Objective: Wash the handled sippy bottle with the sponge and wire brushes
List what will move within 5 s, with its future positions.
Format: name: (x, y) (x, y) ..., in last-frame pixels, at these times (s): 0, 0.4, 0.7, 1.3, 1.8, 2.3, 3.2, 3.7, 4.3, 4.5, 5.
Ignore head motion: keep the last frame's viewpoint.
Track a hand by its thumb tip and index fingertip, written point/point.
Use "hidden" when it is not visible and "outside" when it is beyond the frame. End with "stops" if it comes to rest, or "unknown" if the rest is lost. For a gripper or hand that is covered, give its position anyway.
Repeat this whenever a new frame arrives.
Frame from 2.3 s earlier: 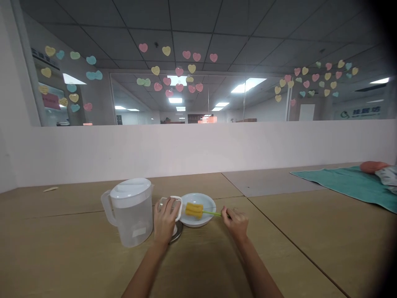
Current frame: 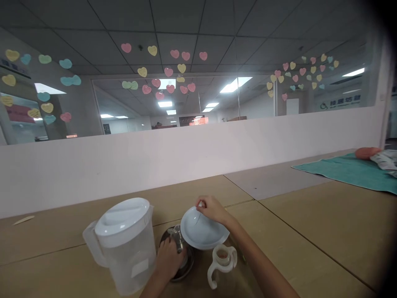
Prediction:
thin wire brush: (199, 214) (203, 215) (206, 195) (204, 219) (201, 221) (204, 223) (206, 222) (206, 225) stops
silicone nipple with straw: (172, 235) (170, 223) (188, 212) (198, 234) (201, 232) (204, 232) (206, 232) (209, 231) (206, 236) stops
left hand: (183, 244)/(180, 242) (180, 241)/(171, 226) (194, 237)/(189, 218) (207, 261)/(202, 235) (208, 262)/(204, 238) (208, 262)/(205, 238) (211, 267)/(210, 240) stops
right hand: (199, 209)/(197, 208) (201, 202)/(201, 211) (216, 179)/(211, 189) (202, 197)/(204, 211) (199, 204)/(202, 219) (202, 207)/(207, 225) (204, 206)/(208, 223) (203, 209)/(208, 226) stops

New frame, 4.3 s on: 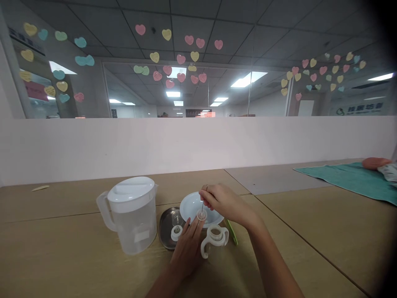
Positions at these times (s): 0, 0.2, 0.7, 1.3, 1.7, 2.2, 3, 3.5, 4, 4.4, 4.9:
thin wire brush: (203, 204) (204, 203) (204, 205) (198, 212) (206, 216) (203, 216) hidden hidden hidden (214, 223) (222, 224)
right hand: (202, 190)/(206, 206) (204, 189)/(207, 204) (202, 191)/(205, 206) (199, 200)/(201, 210) (211, 215)/(207, 220) (205, 215)/(203, 219) (205, 225)/(201, 224) (199, 223)/(198, 227) (205, 222)/(203, 223) (213, 221)/(210, 222) (224, 219)/(218, 217)

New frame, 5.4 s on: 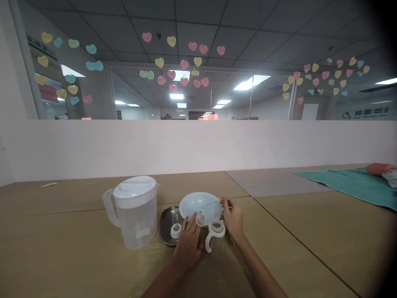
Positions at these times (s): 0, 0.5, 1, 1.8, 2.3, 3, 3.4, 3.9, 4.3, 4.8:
clear sippy bottle with white handles: (216, 234) (216, 234) (207, 245) (211, 254) (211, 254) (206, 239) (203, 237) (203, 237) (203, 234) (204, 233)
thin wire brush: (213, 203) (202, 209) stops
silicone nipple with straw: (200, 219) (198, 219) (199, 222) (198, 223) (206, 207) (202, 192) (205, 192) (206, 213) (202, 218) (204, 222)
white screw collar ring: (176, 231) (176, 231) (176, 231) (176, 231) (176, 231) (176, 231) (176, 231) (176, 231) (179, 227) (181, 213)
left hand: (197, 241)/(205, 218) (198, 239)/(204, 218) (203, 242)/(205, 225) (200, 233)/(206, 222) (199, 244)/(198, 223) (204, 249)/(201, 220) (201, 246)/(198, 219) (188, 230)/(188, 216) (178, 228)/(181, 226) (177, 218)/(179, 215)
right hand: (226, 199)/(222, 201) (223, 206)/(225, 198) (202, 220)/(197, 218) (200, 223)/(197, 221) (209, 208)/(207, 208) (202, 192)/(204, 189) (206, 192)/(210, 189) (207, 210)/(207, 201) (204, 223)/(201, 215) (205, 226)/(203, 217)

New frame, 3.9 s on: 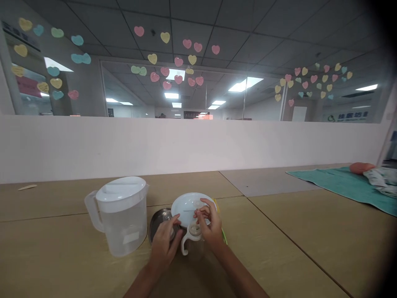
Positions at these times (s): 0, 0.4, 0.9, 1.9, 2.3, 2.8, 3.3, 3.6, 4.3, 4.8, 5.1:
silicone nipple with straw: (198, 215) (194, 221) (195, 224) (187, 237) (191, 234) (193, 237) (202, 222) (201, 218) (196, 220) stops
white screw collar ring: (171, 233) (170, 230) (171, 216) (194, 242) (198, 238) (200, 244) (204, 226) (201, 223) (195, 228) stops
left hand: (178, 233)/(180, 218) (168, 231)/(172, 229) (167, 221)/(169, 218) (184, 230)/(183, 236) (186, 229)/(186, 236) (186, 233)/(186, 238) (189, 238)/(185, 219) (197, 243)/(189, 220) (197, 244)/(190, 222) (197, 243)/(190, 227) (197, 243)/(191, 228)
right hand: (199, 212)/(199, 202) (195, 225)/(192, 218) (197, 229)/(194, 219) (188, 240)/(192, 234) (193, 235)/(195, 227) (193, 241)/(195, 234) (196, 227)/(201, 222) (197, 219)/(205, 220) (200, 219)/(193, 222) (204, 217)/(197, 213) (204, 216)/(198, 213)

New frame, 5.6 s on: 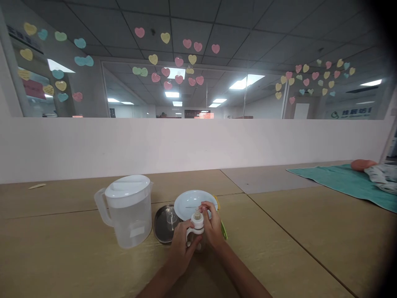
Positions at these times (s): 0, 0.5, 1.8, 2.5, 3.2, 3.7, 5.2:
clear dome bottle cap: (170, 218) (170, 218) (170, 218) (170, 218) (170, 218) (170, 219) (205, 215)
left hand: (197, 237)/(195, 227) (197, 237)/(193, 222) (194, 236)/(193, 219) (197, 236)/(192, 216) (195, 231)/(184, 208) (179, 222)/(176, 206) (197, 237)/(189, 214)
right hand: (205, 209)/(201, 205) (201, 218)/(199, 207) (194, 236)/(188, 235) (201, 222)/(198, 208) (193, 222)/(195, 211) (193, 223)/(195, 211) (197, 219)/(208, 204)

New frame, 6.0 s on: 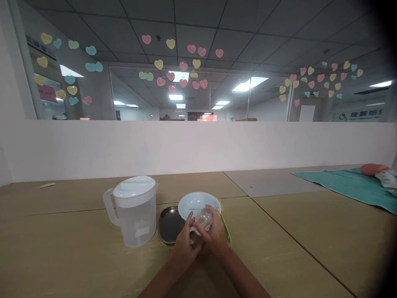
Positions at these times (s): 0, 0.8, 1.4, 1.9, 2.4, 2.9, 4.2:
clear dome bottle cap: (204, 219) (203, 217) (202, 217) (206, 218) (212, 218) (224, 204) (204, 216)
left hand: (202, 239)/(192, 213) (201, 238)/(197, 218) stops
right hand: (198, 222)/(205, 206) (198, 222)/(203, 206) (197, 223)/(202, 207) (200, 219)/(204, 205) (205, 222)/(214, 206) (220, 207)/(220, 195) (198, 222)/(201, 217)

